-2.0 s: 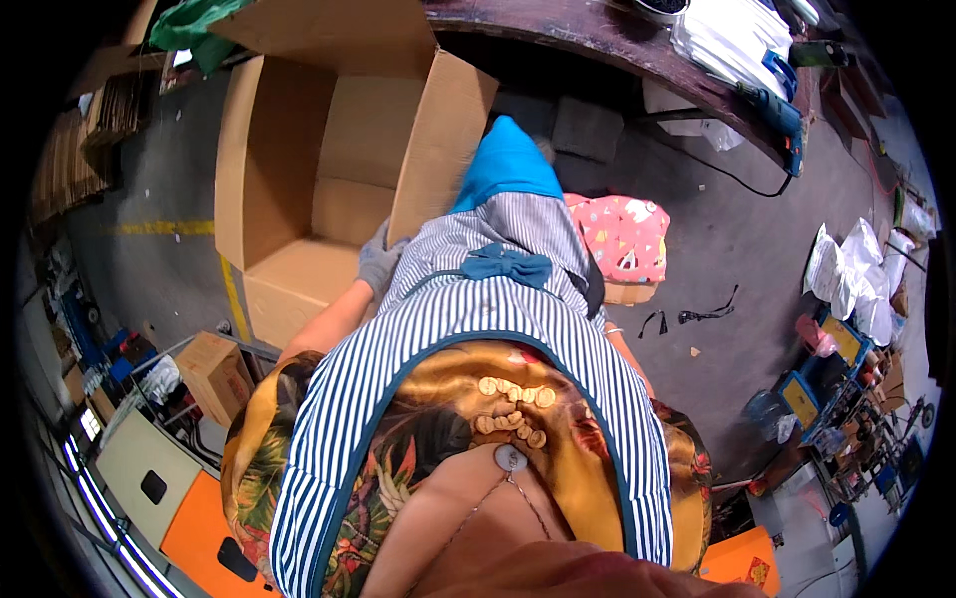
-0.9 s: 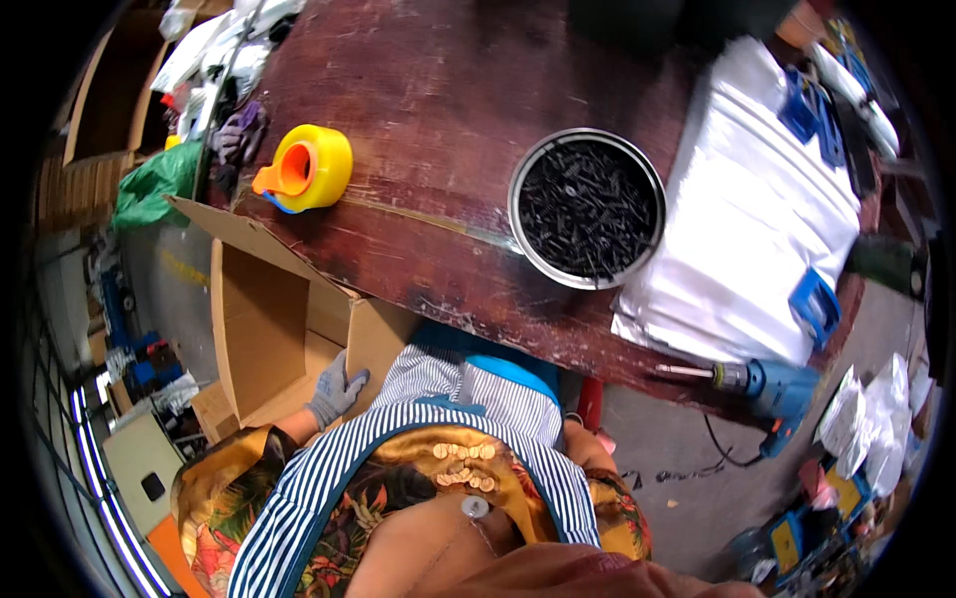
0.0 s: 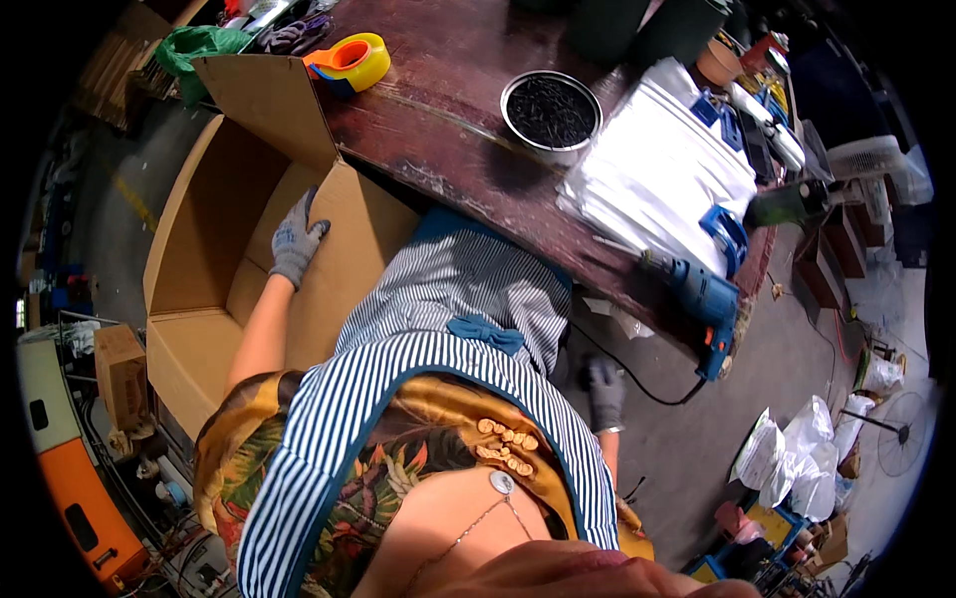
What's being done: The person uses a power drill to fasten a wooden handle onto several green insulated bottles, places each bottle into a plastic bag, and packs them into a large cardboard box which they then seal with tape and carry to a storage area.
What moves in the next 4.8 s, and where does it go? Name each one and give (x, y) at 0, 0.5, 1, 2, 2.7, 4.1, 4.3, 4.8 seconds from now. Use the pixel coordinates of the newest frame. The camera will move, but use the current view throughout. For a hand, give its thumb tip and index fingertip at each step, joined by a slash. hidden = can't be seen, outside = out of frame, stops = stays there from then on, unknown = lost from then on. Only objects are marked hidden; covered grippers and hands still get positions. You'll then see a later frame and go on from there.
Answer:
large open cardboard box: (261, 247) (256, 216) stops
blue power drill: (705, 295) (698, 291) (645, 290) (612, 266) (618, 258) (621, 287) (635, 301) (634, 298)
left hand: (326, 226)/(311, 189) (494, 166)/(485, 135) (545, 145)/(538, 132) (492, 162)/(495, 157) (495, 150)/(496, 141) (229, 69)/(228, 66) (243, 70)/(224, 62) (229, 79)/(208, 73)
right hand: (598, 372)/(600, 364) (692, 351)/(727, 346) (638, 357)/(670, 351) (609, 340)/(632, 335) (636, 297)/(623, 295) (644, 305)/(624, 309) (654, 301)/(634, 309) (660, 299)/(639, 308)

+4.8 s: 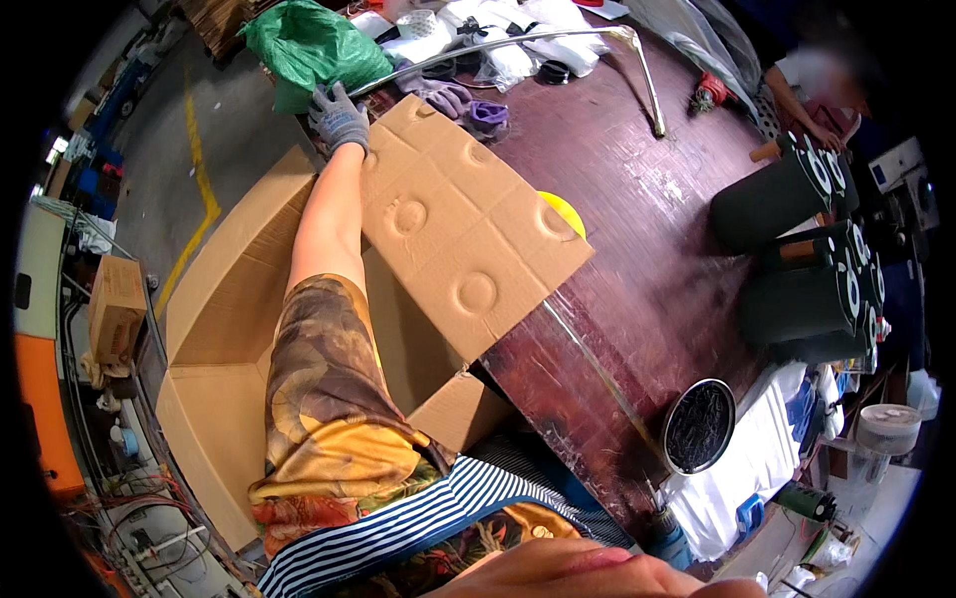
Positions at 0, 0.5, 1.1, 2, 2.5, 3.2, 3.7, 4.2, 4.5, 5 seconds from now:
blue power drill: (671, 538) (662, 542) (655, 532) (653, 532) (668, 522) (668, 517) (670, 521) (664, 520) stops
long metal hook rod: (515, 39) (566, 36) (712, 81) (732, 155) (723, 346) (595, 482) (616, 307) (635, 177) (654, 172) (592, 90)
green insulated bottle: (766, 199) (766, 199) (766, 199) (765, 202) (753, 325) (664, 330) stops
green insulated bottle: (796, 299) (796, 299) (796, 299) (775, 291) (779, 369) (756, 327) stops
green insulated bottle: (826, 344) (826, 344) (826, 344) (817, 326) (813, 377) (801, 332) stops
green insulated bottle: (836, 182) (836, 182) (836, 182) (846, 207) (880, 313) (782, 200) stops
green insulated bottle: (848, 248) (848, 248) (848, 248) (841, 242) (854, 345) (769, 260) stops
green insulated bottle: (872, 292) (872, 292) (872, 292) (859, 274) (867, 349) (814, 253) stops
left hand: (355, 105)/(332, 83) (373, 92)/(378, 70) (611, 78)/(599, 55) (590, 104)/(599, 83) (540, 249)/(556, 212) (495, 450)/(485, 410) (526, 265)/(528, 227) (505, 180)/(508, 169) (488, 180)/(490, 165) (525, 129)/(518, 130)
right hand: (684, 529)/(665, 525) (662, 573)/(644, 563) (653, 566)/(643, 551) (652, 565)/(645, 551) (662, 552)/(654, 539) (660, 552)/(656, 532) (664, 555)/(652, 541) stops

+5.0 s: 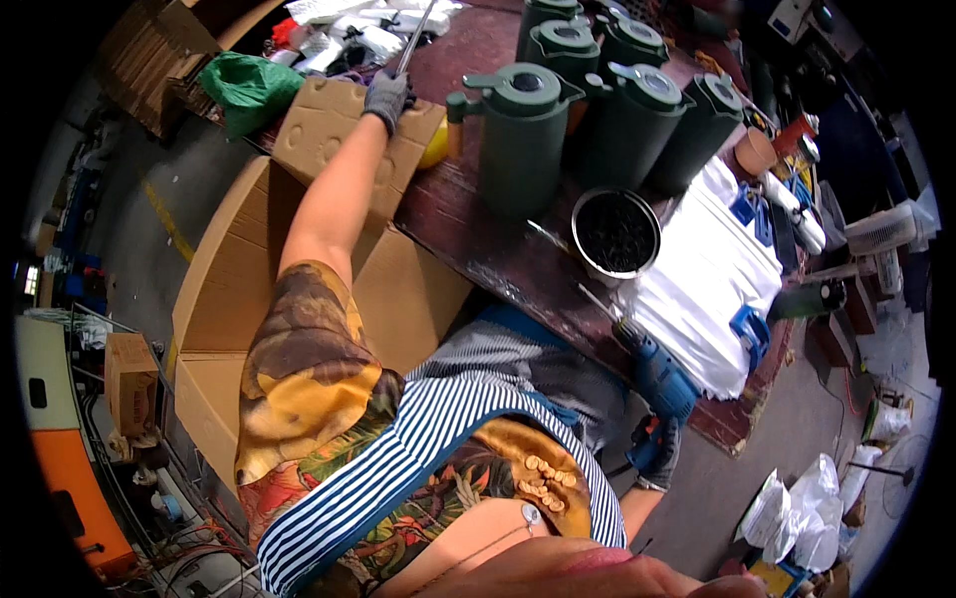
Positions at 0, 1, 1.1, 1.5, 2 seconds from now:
blue power drill: (660, 380) (667, 373) (667, 372) (667, 370) (671, 398)
green insulated bottle: (520, 142) (473, 192) (471, 191) (438, 216) (521, 355)
left hand: (412, 77)/(409, 81) (479, 168)/(487, 90) (481, 162)/(482, 95) (487, 155)/(493, 118) (505, 293)/(518, 269)
right hand: (675, 422)/(659, 414) (683, 416)/(660, 408) (683, 416)/(660, 407) (682, 415)/(660, 404) (687, 441)/(662, 430)

